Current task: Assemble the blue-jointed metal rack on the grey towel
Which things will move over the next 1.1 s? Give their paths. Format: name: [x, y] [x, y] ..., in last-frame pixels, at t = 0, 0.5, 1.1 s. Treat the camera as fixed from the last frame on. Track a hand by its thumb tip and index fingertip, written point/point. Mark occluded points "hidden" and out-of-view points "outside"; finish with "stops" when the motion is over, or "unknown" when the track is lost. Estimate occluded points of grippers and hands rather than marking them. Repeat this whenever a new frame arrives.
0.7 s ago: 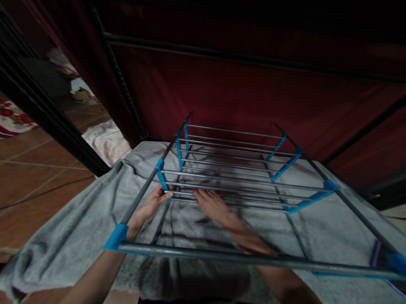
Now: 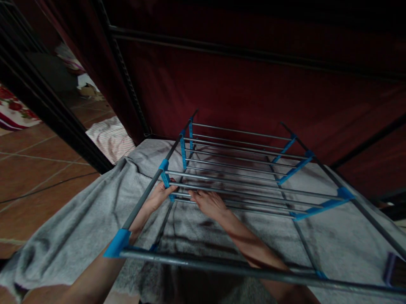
right hand: [194, 201]/[189, 193] [194, 201]/[189, 195] [174, 199]/[174, 194]

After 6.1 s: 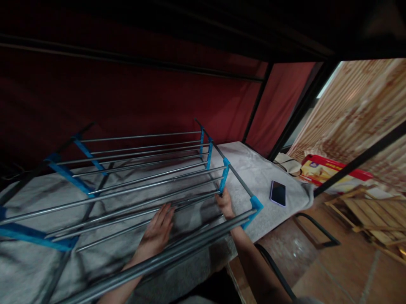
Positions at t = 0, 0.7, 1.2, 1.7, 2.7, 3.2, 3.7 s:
thin metal rod: [149, 212] [145, 210] [143, 210] [143, 212] [150, 215] [152, 218] [158, 216]
left hand: [171, 224]/[176, 209] [183, 202]/[186, 196] [179, 204]/[185, 198] [180, 204]/[186, 198] [173, 211]/[181, 202] [151, 217]/[158, 208] [100, 252]/[93, 239]

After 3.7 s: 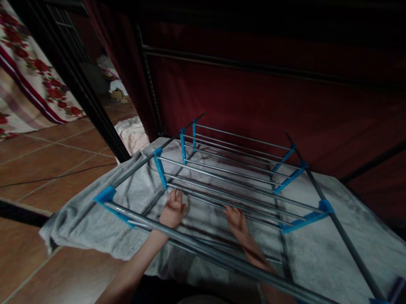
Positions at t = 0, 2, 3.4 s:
thin metal rod: [221, 203] [221, 211] [223, 212]
left hand: [185, 204]/[185, 192] [166, 197]/[168, 193] [174, 198]/[171, 195]
right hand: [227, 212]/[223, 207] [229, 216]/[226, 213] [231, 217]/[229, 215]

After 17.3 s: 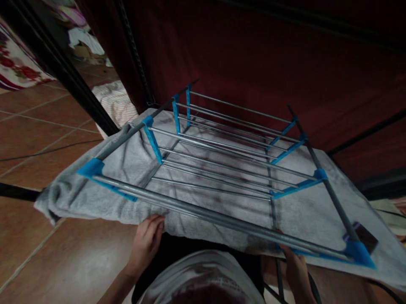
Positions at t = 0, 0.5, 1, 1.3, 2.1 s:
metal rack with blue joints: [225, 159] [217, 152] [221, 155] [222, 157] [223, 160]
thin metal rod: [206, 231] [202, 218] [202, 219] [201, 219] [202, 226]
left hand: [159, 226]/[163, 220] [187, 219]/[196, 216] [186, 222]/[195, 217] [185, 222]/[196, 216] [183, 228]/[198, 223]
right hand: [284, 252]/[276, 244] [282, 241]/[280, 234] [286, 249]/[285, 244] [285, 249]/[285, 245] [285, 250]/[282, 236]

